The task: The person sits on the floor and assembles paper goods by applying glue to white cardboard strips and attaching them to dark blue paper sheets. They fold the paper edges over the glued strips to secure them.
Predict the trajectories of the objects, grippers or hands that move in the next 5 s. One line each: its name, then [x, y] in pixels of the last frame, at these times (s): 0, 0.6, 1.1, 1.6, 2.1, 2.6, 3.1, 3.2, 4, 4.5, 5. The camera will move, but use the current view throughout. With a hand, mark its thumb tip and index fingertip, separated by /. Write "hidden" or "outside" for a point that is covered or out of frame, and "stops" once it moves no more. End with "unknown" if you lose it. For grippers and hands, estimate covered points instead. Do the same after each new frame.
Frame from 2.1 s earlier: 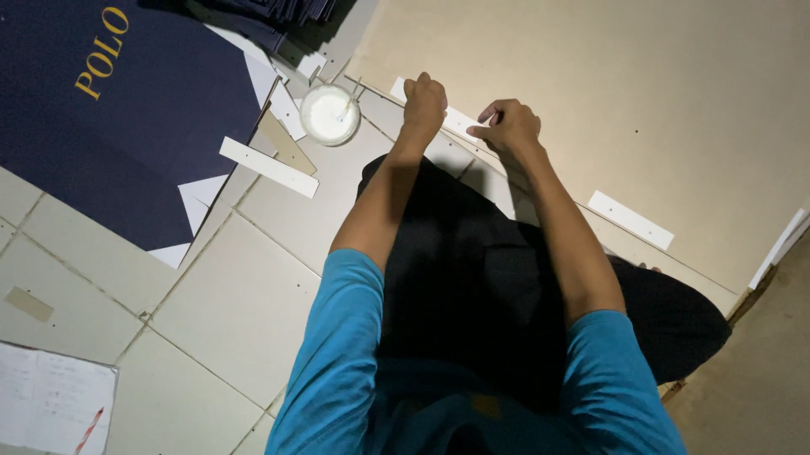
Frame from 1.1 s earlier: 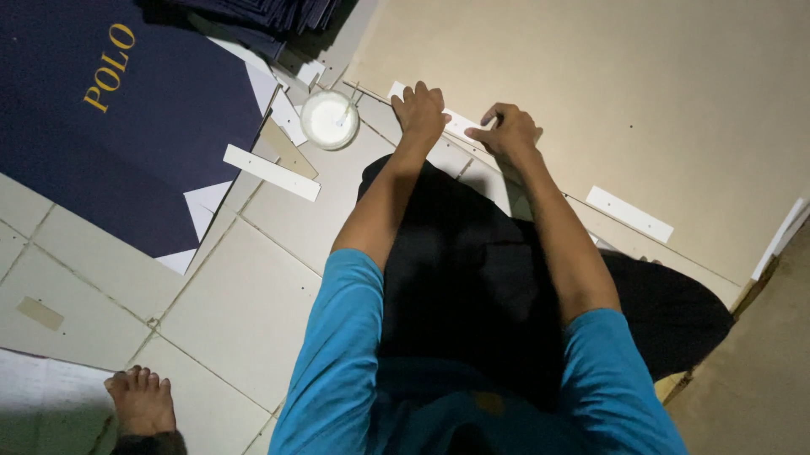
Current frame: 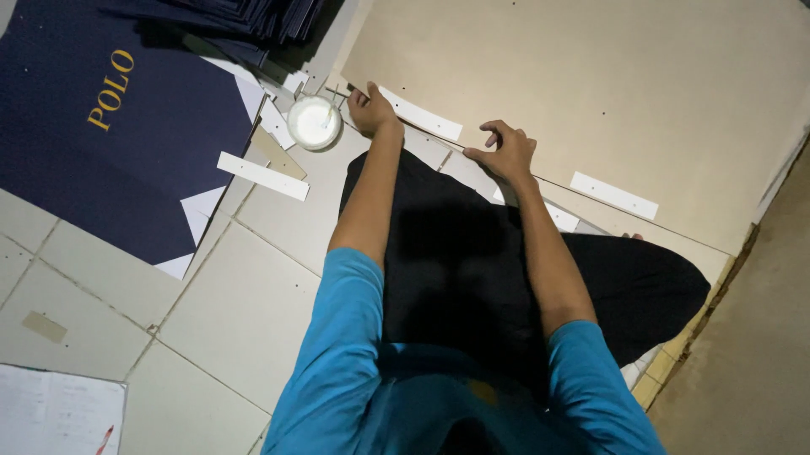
navy POLO paper bag sheet with beige inside: [563, 95] [578, 93] [595, 96] [618, 97] [618, 103] [593, 108] [578, 81] [576, 78] [581, 68] [605, 89] [621, 93]
white cardboard strip: [418, 115] [431, 98] [439, 105] hidden hidden hidden hidden hidden hidden hidden hidden
left hand: [369, 85]/[364, 89] [428, 85]/[410, 77] [427, 69]/[433, 59] [580, 174]/[607, 156] [529, 106]/[505, 74] [504, 99]/[491, 97] [460, 83]/[454, 81] [464, 94]/[457, 91] [566, 152]/[572, 137] [513, 124]/[527, 102] [528, 131]/[540, 113]
right hand: [464, 151]/[481, 132] [471, 147]/[481, 129] [567, 108]/[578, 84] [650, 135]/[659, 129] [639, 166]/[651, 153] [613, 200]/[624, 195] [655, 128]/[654, 134] [681, 121]/[678, 119] [591, 161]/[593, 121] [649, 175]/[642, 146] [566, 138]/[568, 131]

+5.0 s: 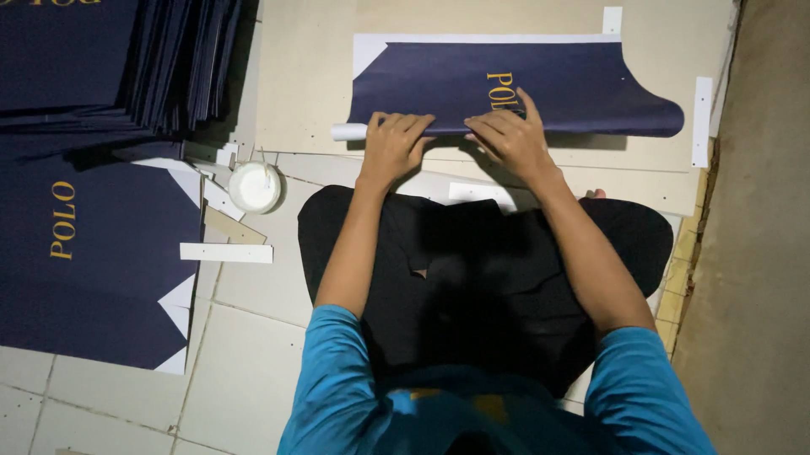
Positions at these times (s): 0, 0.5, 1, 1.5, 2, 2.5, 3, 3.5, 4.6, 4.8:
navy POLO paper bag sheet with beige inside: [500, 76] [501, 75] [506, 73] [509, 72] [512, 74] [517, 71] [524, 74] [538, 70] [566, 68] [571, 69]
left hand: [431, 138]/[434, 118] [455, 138]/[460, 130] [437, 125]/[436, 112] [436, 134]/[433, 127] [450, 140]/[455, 137] [399, 122]/[391, 99] [414, 127]/[417, 119] [436, 138]/[437, 126] [452, 141]/[454, 140] [444, 142]/[446, 143]
right hand: [467, 133]/[467, 126] [469, 139]/[467, 131] [486, 134]/[481, 122] [477, 138]/[470, 131] [463, 144]/[460, 136] [482, 126]/[479, 120] [469, 134]/[470, 128] [469, 134]/[470, 133] [460, 144]/[459, 141] [459, 145]/[460, 142]

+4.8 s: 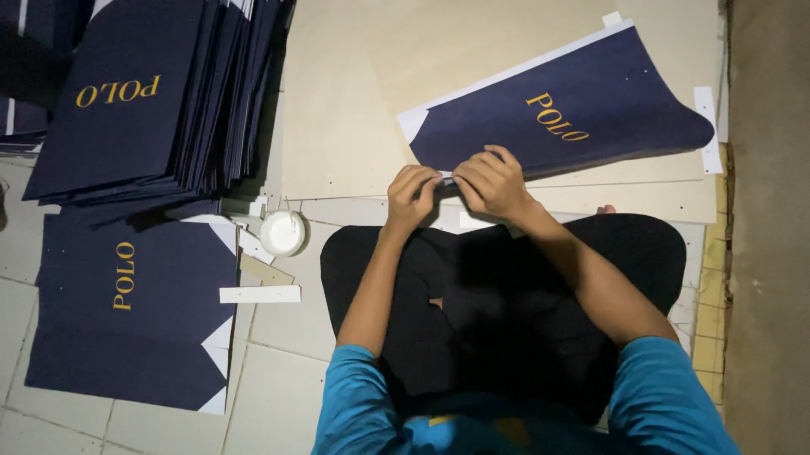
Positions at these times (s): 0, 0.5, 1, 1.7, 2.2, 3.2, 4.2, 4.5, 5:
navy POLO paper bag sheet with beige inside: [544, 99] [554, 97] [551, 97] [542, 101] [538, 103] [520, 102] [512, 103] [512, 102] [522, 103]

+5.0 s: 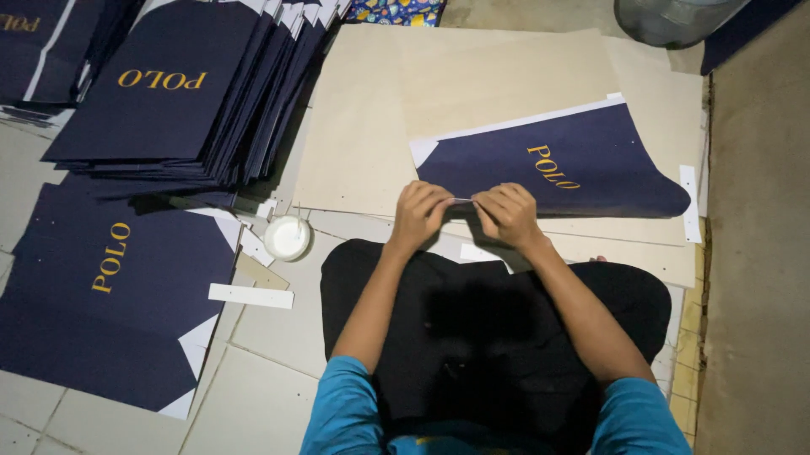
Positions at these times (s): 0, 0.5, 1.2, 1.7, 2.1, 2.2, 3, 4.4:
navy POLO paper bag sheet with beige inside: [542, 149] [551, 150] [522, 151] [501, 153] [517, 151] [518, 148] [540, 148] [481, 154]
left hand: [454, 199]/[454, 199] [459, 205]/[459, 205] [452, 202]/[454, 195] [429, 187]/[428, 187] [443, 201]/[447, 199] [451, 204]/[457, 202] [462, 205]/[462, 205] [431, 192]/[439, 189]
right hand: [475, 205]/[474, 200] [465, 206]/[464, 203] [474, 200]/[472, 195] [483, 192]/[481, 188] [475, 200]/[472, 197] [469, 203]/[466, 201] [467, 208]/[464, 204] [492, 190]/[490, 186]

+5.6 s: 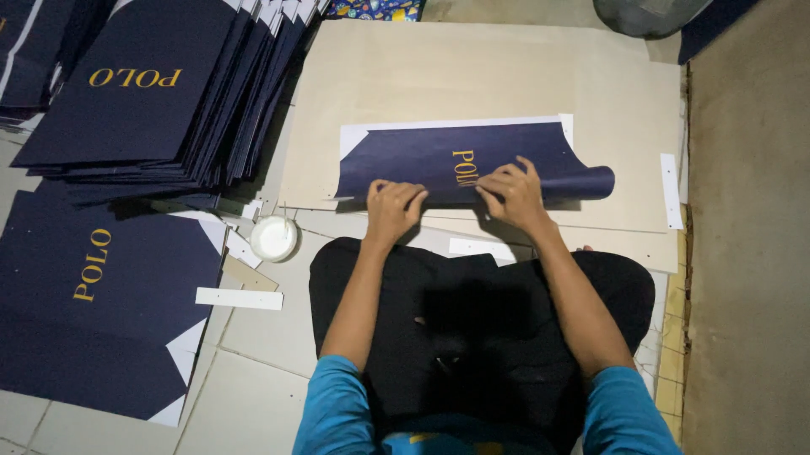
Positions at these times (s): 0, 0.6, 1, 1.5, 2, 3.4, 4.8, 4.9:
navy POLO paper bag sheet with beige inside: [462, 149] [448, 149] [433, 151] [423, 147] [423, 146] [441, 162] [427, 150] [416, 147]
left hand: [428, 193]/[426, 191] [419, 190]/[429, 186] [439, 200]/[448, 195] [419, 194]/[431, 186] [417, 186]/[427, 182] [447, 200]/[457, 199] [432, 187]/[441, 184] [423, 182]/[430, 181]
right hand: [477, 189]/[476, 186] [483, 181]/[479, 178] [469, 195]/[466, 191] [479, 191]/[484, 179] [508, 187]/[513, 182] [467, 204]/[467, 198] [484, 191]/[482, 185] [501, 179]/[500, 176]

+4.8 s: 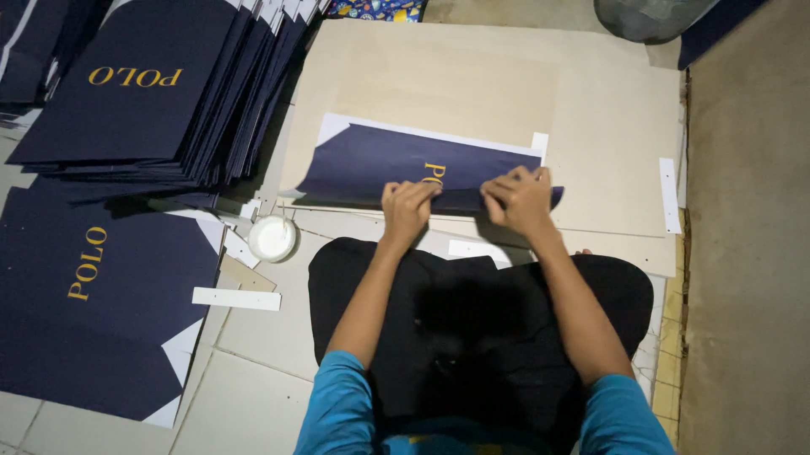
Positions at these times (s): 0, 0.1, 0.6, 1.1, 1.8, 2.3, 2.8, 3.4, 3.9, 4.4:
navy POLO paper bag sheet with beige inside: [428, 154] [417, 151] [397, 156] [384, 142] [435, 153] [502, 115] [424, 120] [432, 130] [450, 128] [492, 110]
left hand: [432, 191]/[442, 188] [424, 186]/[431, 185] [455, 210]/[462, 211] [428, 193]/[436, 192] [457, 220]/[471, 223] [393, 168]/[390, 160] [425, 199]/[409, 186] [427, 227]/[413, 215] [438, 222]/[428, 193] [458, 213]/[447, 176]
right hand: [484, 196]/[483, 190] [502, 184]/[501, 181] [468, 213]/[467, 211] [534, 178]/[531, 178] [534, 177]/[571, 175] [558, 167]/[578, 176] [451, 265]/[438, 244] [528, 186]/[562, 176] [572, 154]/[582, 155] [573, 158]/[576, 162]

